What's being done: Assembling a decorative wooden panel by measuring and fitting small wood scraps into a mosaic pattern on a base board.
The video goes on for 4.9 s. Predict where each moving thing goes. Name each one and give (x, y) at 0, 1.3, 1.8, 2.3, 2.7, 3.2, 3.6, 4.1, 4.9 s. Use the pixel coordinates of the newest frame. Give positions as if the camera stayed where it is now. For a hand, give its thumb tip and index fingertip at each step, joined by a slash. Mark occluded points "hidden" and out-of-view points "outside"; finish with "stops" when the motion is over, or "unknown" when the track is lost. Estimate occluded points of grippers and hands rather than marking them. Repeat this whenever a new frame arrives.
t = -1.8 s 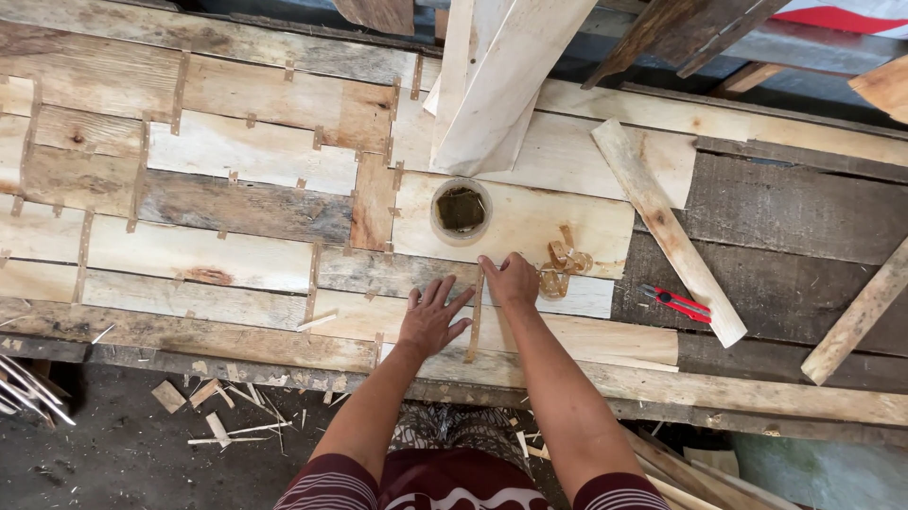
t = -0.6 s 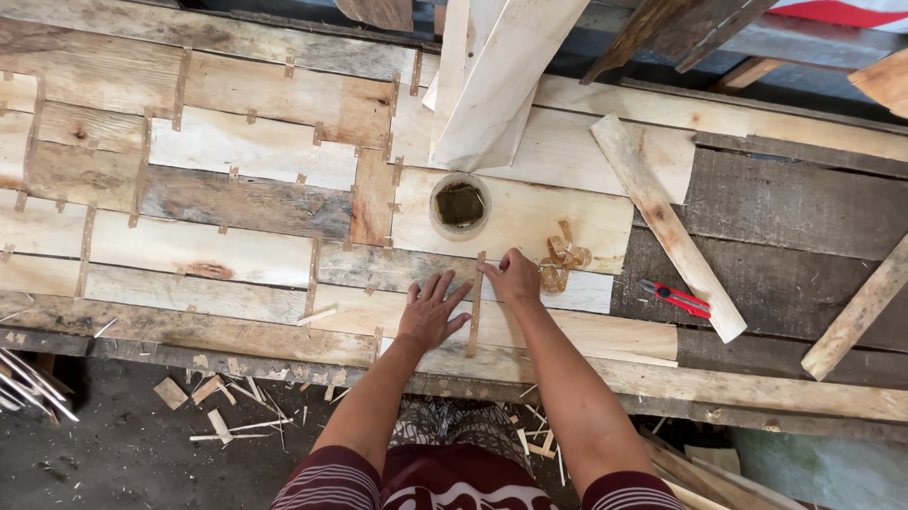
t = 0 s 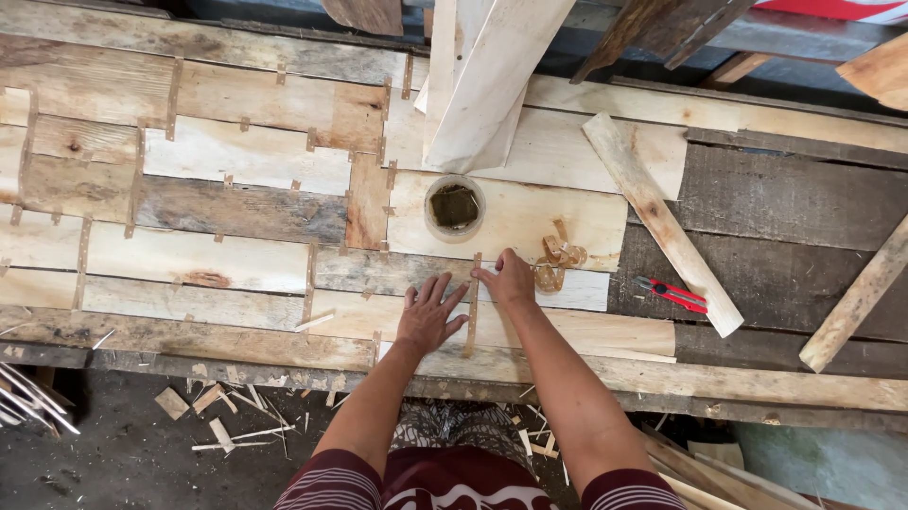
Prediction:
right hand: (471, 273)/(501, 269) (483, 301)/(498, 276) (482, 301)/(499, 277) (481, 300)/(500, 277) (482, 301)/(499, 277) (482, 297)/(498, 274) (482, 295)/(497, 284) (474, 290)/(499, 290) (470, 313)/(498, 283)

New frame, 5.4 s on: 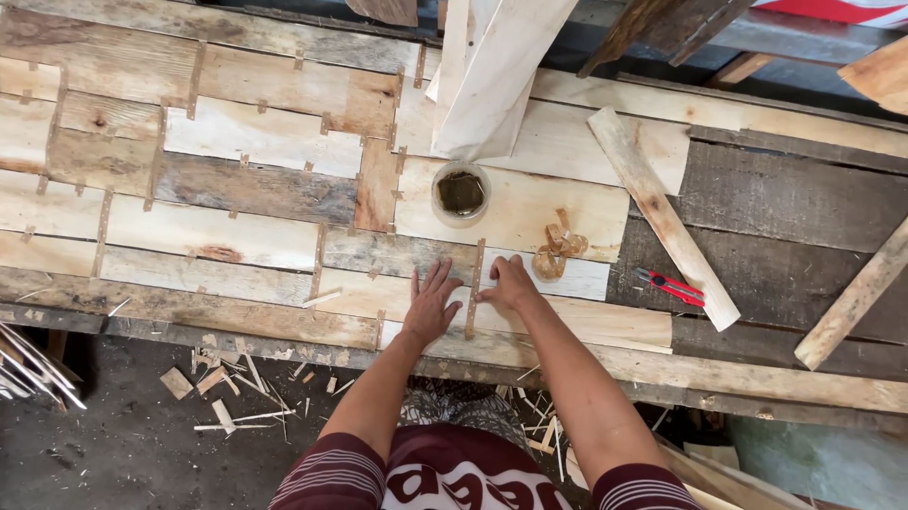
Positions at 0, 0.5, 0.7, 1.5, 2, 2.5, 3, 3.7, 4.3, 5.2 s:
short brown tape strip: (472, 302) (472, 302) (472, 302) (475, 306) (475, 307) (479, 312) (486, 318) (471, 320) (450, 299) (449, 296)
left hand: (461, 306)/(461, 286) (460, 307)/(461, 287) (461, 307)/(462, 287) (468, 317)/(459, 312) (478, 327)/(469, 334) (484, 324)/(476, 334) (496, 330)/(487, 332) (469, 330)/(463, 333) (449, 309)/(443, 312) (445, 310)/(441, 312)
right hand: (476, 302)/(496, 278) (472, 291)/(502, 274) (474, 289)/(497, 282) (486, 267)/(499, 276) (481, 289)/(493, 291) (474, 295)/(496, 291) (472, 297)/(499, 291) (474, 292)/(492, 292) (472, 299)/(494, 293) (469, 304)/(488, 300)

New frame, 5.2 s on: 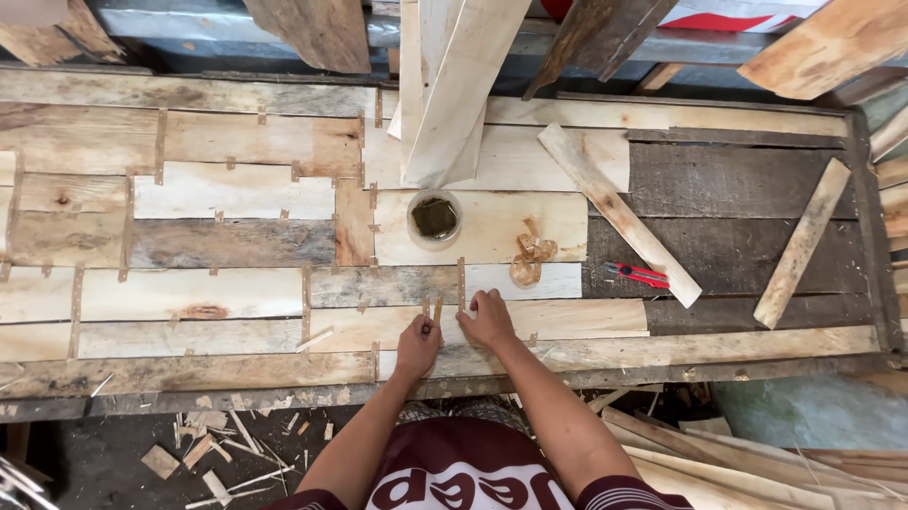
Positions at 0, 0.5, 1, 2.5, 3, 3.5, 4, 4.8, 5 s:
short brown tape strip: (438, 310) (442, 313) (475, 286) (500, 273) stops
red utility knife: (640, 275) (640, 275) (640, 275) (573, 324) stops
pale wood strip with a brown knot: (619, 215) (619, 215) (619, 215) (619, 215) (619, 215) (612, 219) (618, 221) (641, 222) (657, 219)
left hand: (436, 326)/(433, 329) (439, 321)/(438, 321) (468, 298)/(465, 297) (513, 291)/(507, 286) (572, 291)/(566, 284) (595, 293)/(588, 289) (604, 298)/(597, 285) (624, 281)/(624, 271) (666, 281)/(665, 272)
right hand: (458, 317)/(475, 310) (465, 315)/(474, 312) (536, 280)/(538, 284) (543, 311)/(553, 300) (606, 287)/(611, 285) (641, 283)/(655, 257) (636, 291)/(652, 264) (650, 295)/(668, 268) (689, 291)/(701, 275)

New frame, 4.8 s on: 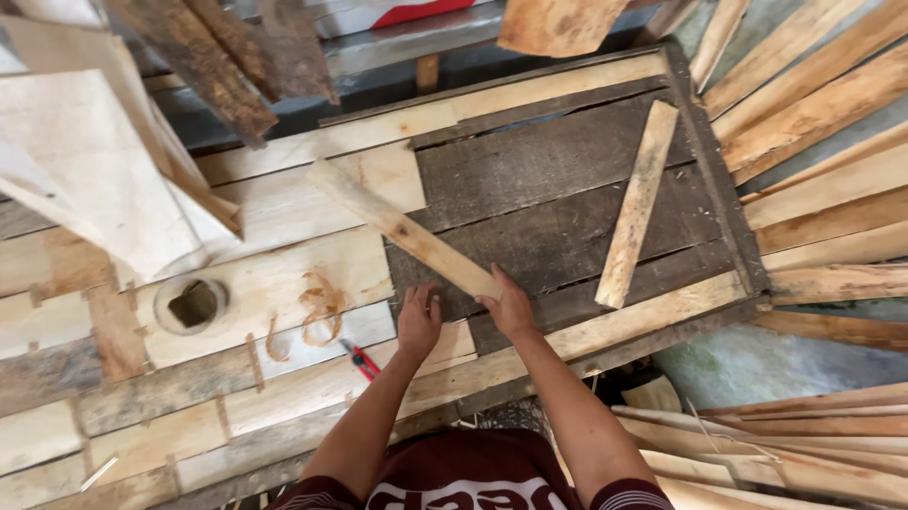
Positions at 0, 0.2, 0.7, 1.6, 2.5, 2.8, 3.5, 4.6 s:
wood strip with dark speckles: (636, 204) (636, 204) (645, 205) (667, 176) (680, 158) stops
left hand: (434, 296)/(434, 284) (478, 285)/(479, 273) (581, 273)/(581, 263) (626, 247)/(630, 230) (651, 222)/(657, 200) (653, 222)/(659, 200) (657, 224)/(664, 201) (660, 292)/(661, 289)
right hand: (480, 296)/(495, 262) (524, 280)/(537, 258) (597, 273)/(620, 244) (645, 262)/(661, 223) (668, 245)/(674, 212) stops

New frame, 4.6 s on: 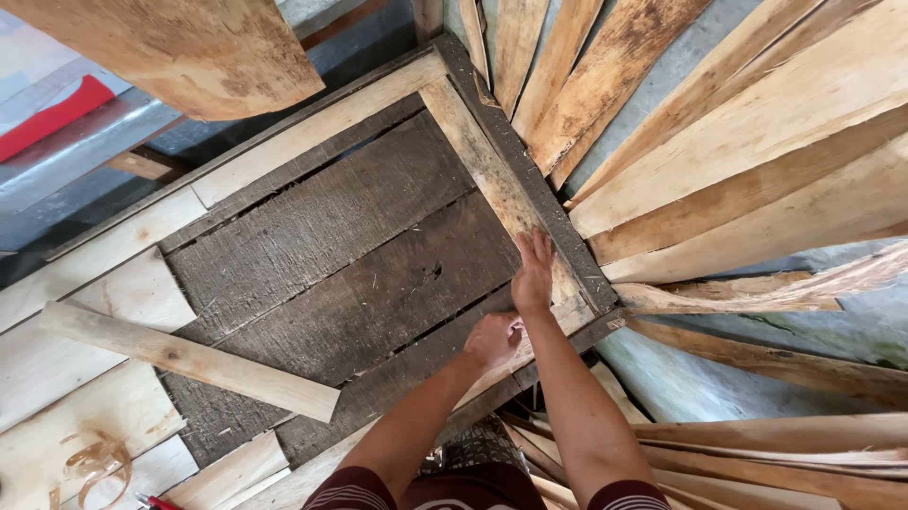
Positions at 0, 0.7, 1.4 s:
wood strip with dark speckles: (492, 184) (490, 191) (488, 217)
left hand: (519, 330)/(524, 323) (479, 312)/(482, 290) (355, 361)/(346, 340)
right hand: (527, 265)/(519, 233) (521, 270)/(519, 238) (406, 311)/(410, 296)

